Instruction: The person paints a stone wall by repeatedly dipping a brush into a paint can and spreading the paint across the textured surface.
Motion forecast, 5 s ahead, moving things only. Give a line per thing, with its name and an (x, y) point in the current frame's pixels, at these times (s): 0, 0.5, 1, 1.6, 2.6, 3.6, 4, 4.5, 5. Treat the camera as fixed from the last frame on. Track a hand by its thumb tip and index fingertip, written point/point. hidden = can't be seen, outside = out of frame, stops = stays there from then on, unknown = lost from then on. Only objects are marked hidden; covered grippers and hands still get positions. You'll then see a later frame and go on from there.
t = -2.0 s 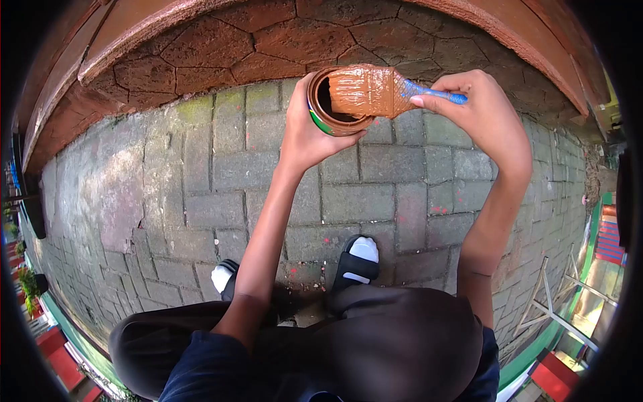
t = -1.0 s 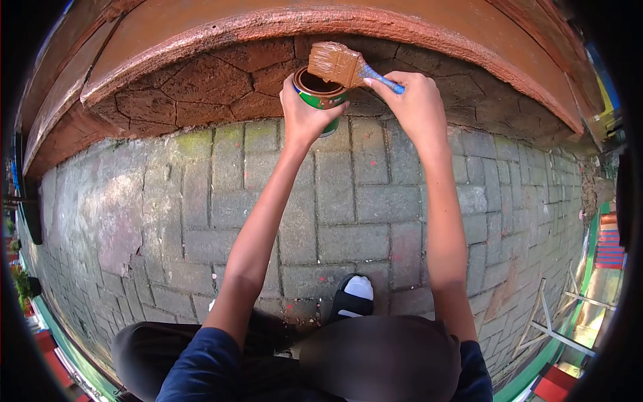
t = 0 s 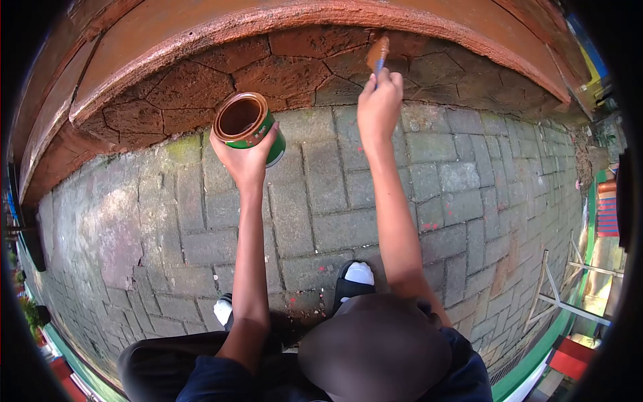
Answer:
green can of brown paint: (247, 127) (215, 143) (201, 146) (216, 143) (228, 133) (258, 132) (257, 136) (274, 128) (271, 136)
paintbrush with blue handle: (380, 58) (253, 75) (415, 76) (391, 85) (460, 68) (444, 73) (489, 85) (406, 60) (427, 67)
left hand: (275, 124)/(230, 114) (242, 139)/(194, 132) (228, 143)/(183, 134) (245, 140)/(197, 129) (253, 133)/(208, 119) (285, 139)/(237, 114) (282, 139)/(236, 117) (305, 137)/(251, 108) (303, 145)/(252, 117)
right hand: (376, 76)/(379, 75) (268, 93)/(273, 87) (421, 92)/(424, 101) (382, 101)/(382, 107) (461, 80)/(463, 90) (471, 105)/(453, 78) (485, 95)/(488, 88) (412, 95)/(414, 69) (464, 89)/(436, 70)

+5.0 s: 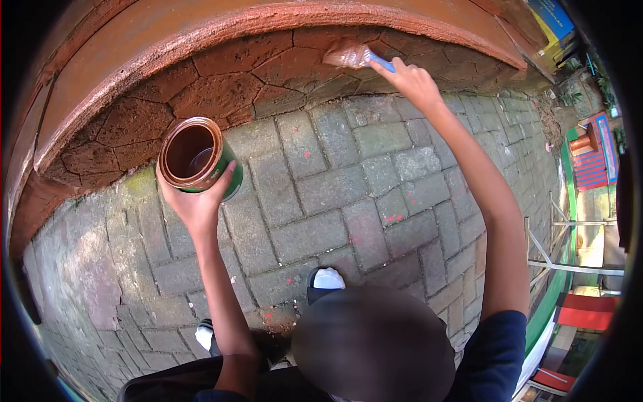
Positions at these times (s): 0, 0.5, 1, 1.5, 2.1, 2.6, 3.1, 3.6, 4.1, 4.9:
green can of brown paint: (199, 160) (202, 157) (203, 160) (194, 163) (162, 183) (194, 166) (182, 173) (132, 177) (116, 207) (139, 199)
paintbrush with blue handle: (360, 57) (360, 57) (344, 57) (360, 69) (308, 64) (431, 60) (319, 67) (234, 117) (249, 120) (220, 139)
left hand: (231, 163)/(180, 144) (232, 159)/(185, 143) (233, 161)/(183, 146) (225, 164)/(174, 151) (188, 180)/(142, 173) (220, 168)/(171, 153) (219, 174)/(164, 161) (162, 171)/(112, 165) (145, 200)/(102, 195) (170, 198)/(120, 190)
right hand: (403, 72)/(369, 59) (360, 73)/(366, 53) (350, 80)/(350, 58) (364, 95)/(369, 76) (318, 81)/(316, 76) (427, 72)/(425, 76) (323, 92)/(326, 84) (255, 130)/(255, 122) (256, 131)/(261, 128) (231, 148)/(233, 147)

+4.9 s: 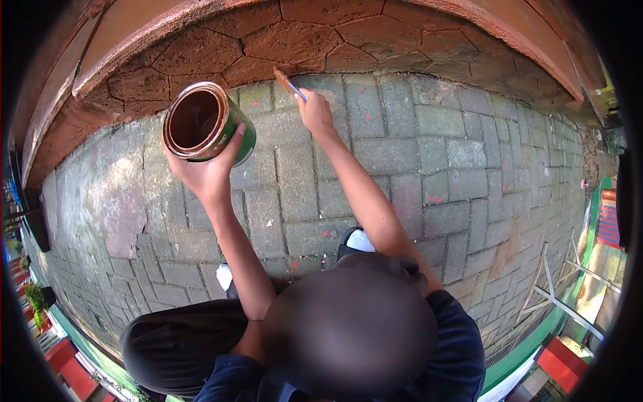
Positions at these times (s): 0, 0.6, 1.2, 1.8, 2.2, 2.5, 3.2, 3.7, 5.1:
green can of brown paint: (206, 124) (207, 124) (212, 123) (220, 121) (222, 121) (227, 119) (260, 126) (261, 130) (235, 133)
paintbrush with blue handle: (288, 83) (408, 77) (280, 79) (388, 74) (347, 75) (299, 83) (420, 69) (362, 63) (407, 76)
left hand: (243, 128)/(185, 112) (243, 128)/(188, 113) (248, 126)/(192, 109) (254, 126)/(202, 111) (257, 125)/(205, 106) (265, 125)/(211, 104) (287, 132)/(238, 110) (298, 143)/(241, 114) (273, 143)/(214, 123)
right hand: (299, 94)/(300, 94) (401, 88)/(398, 94) (288, 93)/(293, 95) (396, 91)/(397, 92) (344, 89)/(344, 90) (312, 99)/(313, 98) (417, 83)/(414, 85) (361, 83)/(363, 79) (408, 81)/(410, 99)

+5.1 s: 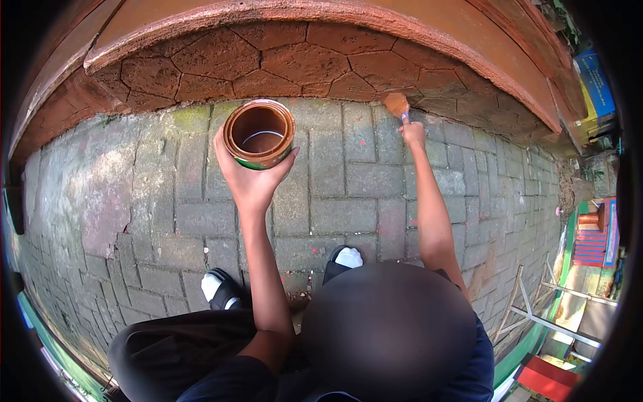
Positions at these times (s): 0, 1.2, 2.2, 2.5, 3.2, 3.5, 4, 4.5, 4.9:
green can of brown paint: (259, 135) (257, 135) (269, 143) (260, 144) (261, 145) (254, 146) (268, 139) (345, 105) (380, 90)
paintbrush with blue handle: (401, 109) (355, 72) (272, 136) (264, 134) (260, 137) (259, 131) (293, 99) (430, 88) (475, 116)
left hand: (293, 149)/(240, 121) (281, 146)/(231, 121) (294, 159)/(241, 123) (289, 157)/(232, 127) (292, 158)/(235, 129) (289, 157)/(232, 128) (298, 154)/(247, 121) (364, 124)/(337, 86) (393, 109)/(375, 74)
right hand: (401, 113)/(401, 130) (379, 88)/(385, 90) (285, 136)/(297, 125) (281, 132)/(289, 116) (278, 129)/(280, 115) (276, 127)/(286, 110) (321, 90)/(339, 83) (446, 103)/(443, 100) (479, 131)/(478, 131)

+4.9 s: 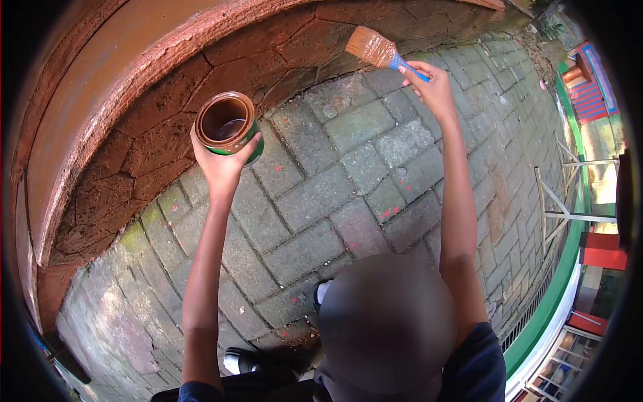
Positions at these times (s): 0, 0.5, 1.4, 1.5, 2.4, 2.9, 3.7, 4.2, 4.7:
green can of brown paint: (229, 127) (248, 117) (216, 155) (216, 162) (205, 156) (214, 156) (198, 182) (146, 231) (117, 216)
paintbrush with blue handle: (383, 53) (367, 47) (306, 88) (322, 79) (272, 118) (331, 76) (240, 135) (330, 98) (333, 70)
left hand: (258, 135)/(212, 113) (275, 128)/(237, 99) (240, 173)/(203, 137) (240, 182)/(203, 145) (231, 172)/(183, 144) (239, 168)/(199, 143) (224, 200)/(178, 166) (171, 252)/(125, 205) (154, 243)/(96, 178)
right hand: (399, 71)/(399, 69) (369, 61)/(373, 62) (339, 96)/(326, 94) (357, 84)/(342, 84) (277, 132)/(281, 130) (346, 85)/(350, 81) (275, 143)/(263, 137) (343, 113)/(353, 105) (351, 79)/(360, 74)

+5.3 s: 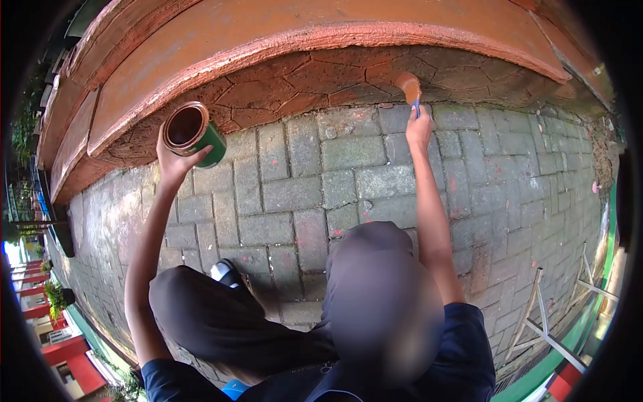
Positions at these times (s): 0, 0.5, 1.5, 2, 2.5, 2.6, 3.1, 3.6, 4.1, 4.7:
green can of brown paint: (193, 133) (285, 125) (275, 134) (278, 137) (283, 140) (286, 142) (278, 143) (267, 144) stops
paintbrush with blue handle: (413, 94) (356, 96) (371, 100) (383, 101) (398, 100) (390, 100) (297, 118) (311, 111) (390, 110) (351, 102)
left hand: (209, 149)/(183, 118) (306, 134)/(274, 112) (292, 140)/(257, 122) (300, 146)/(263, 127) (307, 150)/(270, 131) (309, 151)/(272, 131) (302, 154)/(264, 135) (293, 153)/(253, 136) stops
right hand: (411, 109)/(412, 110) (356, 113)/(362, 106) (369, 117)/(370, 116) (393, 112)/(399, 119) (389, 113)/(390, 121) (379, 113)/(380, 120) (299, 131)/(303, 141) (325, 117)/(331, 121) (392, 121)/(397, 121) (342, 115)/(347, 112)

